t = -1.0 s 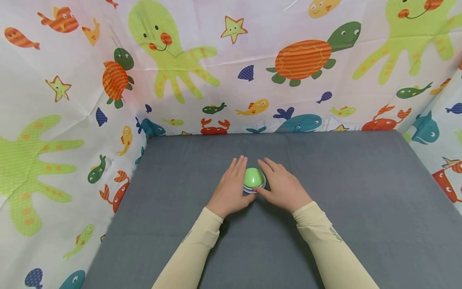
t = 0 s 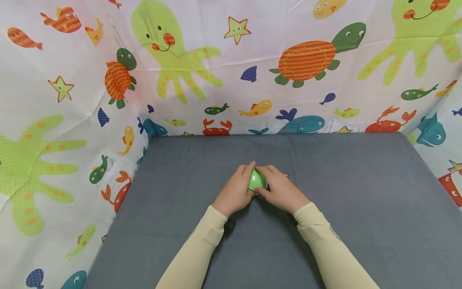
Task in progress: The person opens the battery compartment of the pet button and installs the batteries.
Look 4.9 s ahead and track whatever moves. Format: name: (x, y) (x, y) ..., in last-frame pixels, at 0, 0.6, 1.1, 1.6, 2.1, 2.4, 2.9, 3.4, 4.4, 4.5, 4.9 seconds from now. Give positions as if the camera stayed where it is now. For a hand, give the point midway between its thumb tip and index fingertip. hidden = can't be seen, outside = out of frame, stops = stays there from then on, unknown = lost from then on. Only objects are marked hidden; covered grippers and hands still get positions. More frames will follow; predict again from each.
red battery: (286, 176) hidden hidden hidden hidden hidden hidden hidden (281, 175) (280, 175) (276, 175)
left hand: (257, 176) (257, 175) (254, 186) stops
right hand: (257, 178) (261, 176) (263, 185) (261, 190) (258, 190) (258, 191) (259, 191) (259, 190) (288, 176) (285, 176) (278, 177)

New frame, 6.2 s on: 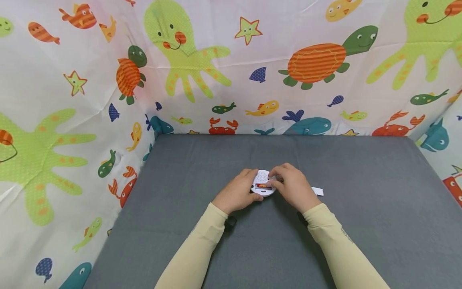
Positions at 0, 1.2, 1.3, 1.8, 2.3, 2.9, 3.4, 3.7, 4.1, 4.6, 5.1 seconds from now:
red battery: hidden (285, 182) (285, 182) (279, 180) (259, 184) (259, 185) (262, 185) stops
right hand: (269, 181) (287, 180) (287, 181) (280, 180) (260, 185) (261, 183) (263, 181) (265, 182) (278, 184) (315, 197) (312, 194)

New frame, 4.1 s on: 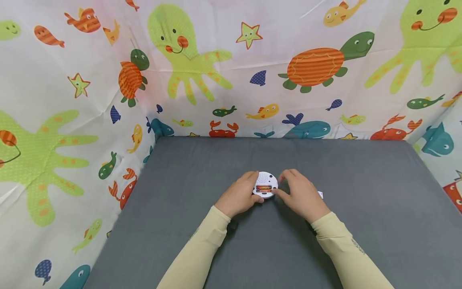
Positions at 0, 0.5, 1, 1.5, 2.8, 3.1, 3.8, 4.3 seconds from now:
white battery cover: (320, 194) (314, 192) (310, 192) (276, 189) (264, 189) stops
right hand: (278, 186) (315, 199) (312, 196) (281, 189) (270, 184) stops

